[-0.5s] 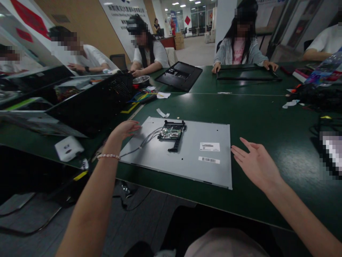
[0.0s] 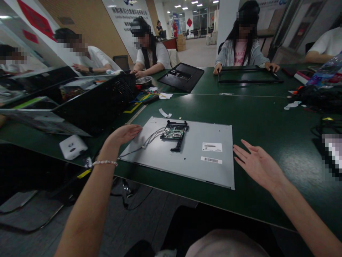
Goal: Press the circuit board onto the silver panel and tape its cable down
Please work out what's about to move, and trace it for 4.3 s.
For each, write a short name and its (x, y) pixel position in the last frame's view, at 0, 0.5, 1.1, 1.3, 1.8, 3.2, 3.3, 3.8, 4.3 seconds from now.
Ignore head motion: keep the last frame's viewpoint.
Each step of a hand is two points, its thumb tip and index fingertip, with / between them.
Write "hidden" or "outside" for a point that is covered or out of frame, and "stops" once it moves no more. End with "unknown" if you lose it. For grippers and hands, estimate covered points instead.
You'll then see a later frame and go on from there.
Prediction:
silver display panel: (183, 149) (187, 151) (203, 157) (210, 158) (225, 162) (243, 161) stops
circuit board in black bracket with cable: (174, 131) (174, 131) (174, 131) (174, 131) (174, 131) (174, 131) (174, 131) (174, 131) (227, 143)
left hand: (139, 127)/(141, 128) (144, 126)/(144, 127) (156, 132)/(155, 129) (162, 134)/(160, 130) (171, 137)/(173, 134) (176, 136)/(180, 136) (174, 137)/(179, 136) (177, 141)/(181, 140) (180, 144)/(183, 142)
right hand: (248, 145)/(243, 140) (263, 146)/(251, 140) (295, 157)/(280, 146) (307, 159)/(292, 147) (323, 161)/(309, 150) (307, 160)/(313, 147) (299, 161)/(304, 147) (239, 153)/(236, 124) (230, 153)/(224, 125)

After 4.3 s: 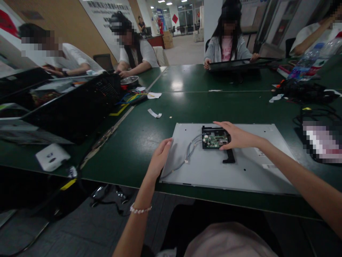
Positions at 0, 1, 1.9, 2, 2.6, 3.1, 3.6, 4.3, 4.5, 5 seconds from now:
circuit board in black bracket with cable: (216, 139) (226, 148) stops
long white tape strip: (152, 113) (152, 113) (152, 113) (152, 113) (152, 113) (158, 109) stops
short white tape strip: (159, 116) (159, 116) (159, 116) (159, 116) (159, 114) (160, 115) (167, 116) (231, 131) (231, 133) hidden
left hand: (171, 144)/(174, 142) (172, 145)/(175, 141) (169, 138)/(171, 134) (166, 131)/(166, 126) (155, 117)/(157, 118) (157, 119)/(159, 117) (164, 115)/(166, 115) (226, 132)/(228, 133) (228, 134)/(228, 136) (228, 135)/(229, 137)
right hand: (221, 149)/(214, 122) (233, 158)/(229, 130) (248, 149)/(244, 136) stops

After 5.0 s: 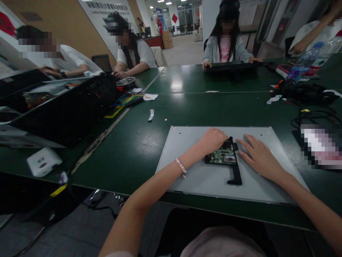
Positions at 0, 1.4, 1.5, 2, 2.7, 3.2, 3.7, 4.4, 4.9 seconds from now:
long white tape strip: (152, 115) (151, 115) (150, 115) (170, 134) (189, 157) (190, 158) (193, 163) (193, 164) (190, 163)
left hand: (223, 140)/(224, 142) (147, 121)/(149, 119) (147, 120)/(149, 118) (168, 136)/(173, 136) (196, 173)/(204, 170) (193, 164)/(198, 156) (192, 164)/(194, 156) (191, 165)/(190, 153) (165, 165)/(162, 155)
right hand: (241, 153)/(238, 142) (241, 154)/(238, 142) (241, 154)/(238, 142) (241, 154)/(239, 142) (241, 154)/(239, 142) (241, 154)/(239, 142) (241, 154)/(239, 142) (271, 152)/(270, 140) (289, 161)/(283, 150)

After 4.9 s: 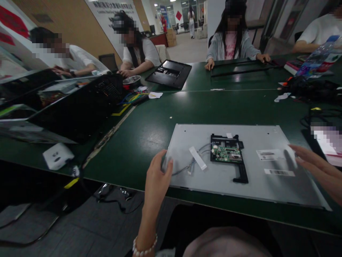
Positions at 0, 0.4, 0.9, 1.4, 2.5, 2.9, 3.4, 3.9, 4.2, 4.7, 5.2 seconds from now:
silver display panel: (232, 159) (232, 159) (226, 159) (208, 155) (180, 148) (173, 145) (166, 143) (162, 142) (162, 142) (158, 141) (158, 141)
circuit board in black bracket with cable: (226, 151) (226, 151) (226, 151) (226, 151) (226, 151) (226, 151) (226, 151) (226, 151) (226, 151) (226, 151) (152, 134)
left hand: (171, 161)/(168, 152) (174, 170)/(169, 159) (170, 168)/(164, 155) (160, 161)/(149, 150) (159, 166)/(144, 156) (150, 162)/(135, 153) (142, 159)/(128, 150) (137, 158)/(124, 148) (138, 158)/(123, 148) (137, 156)/(125, 146) (165, 135)/(160, 126)
right hand: (297, 159)/(291, 148) (306, 163)/(297, 152) (308, 160)/(294, 151) (286, 158)/(273, 146) (221, 170)/(222, 141) (206, 174)/(205, 146) (192, 176)/(192, 153) (186, 174)/(187, 153) (185, 175)/(187, 153) (187, 175)/(187, 156) (185, 175)/(184, 156)

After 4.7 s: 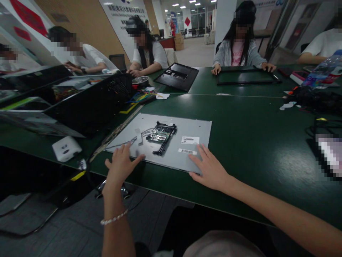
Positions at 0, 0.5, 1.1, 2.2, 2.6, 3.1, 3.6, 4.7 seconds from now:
circuit board in black bracket with cable: (161, 133) (159, 132) (159, 126) (156, 124) stops
long white tape strip: (139, 136) (139, 136) (139, 136) (139, 131) (140, 130) (149, 101) hidden (156, 112)
left hand: (142, 153)/(130, 142) (170, 134)/(166, 125) (168, 127)/(161, 126) (150, 127)/(145, 125) (137, 136)/(137, 137) (145, 108)/(146, 111) (162, 115)/(163, 115) (132, 123)/(133, 121)

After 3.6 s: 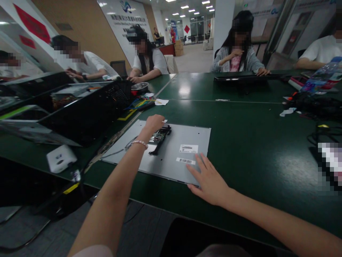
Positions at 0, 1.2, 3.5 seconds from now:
silver display panel: (164, 149) (165, 151) (171, 160)
left hand: (163, 122)/(163, 122) (132, 131)/(133, 129) unknown
right hand: (188, 187)/(187, 166) (188, 189)/(187, 168) (243, 154)/(230, 149)

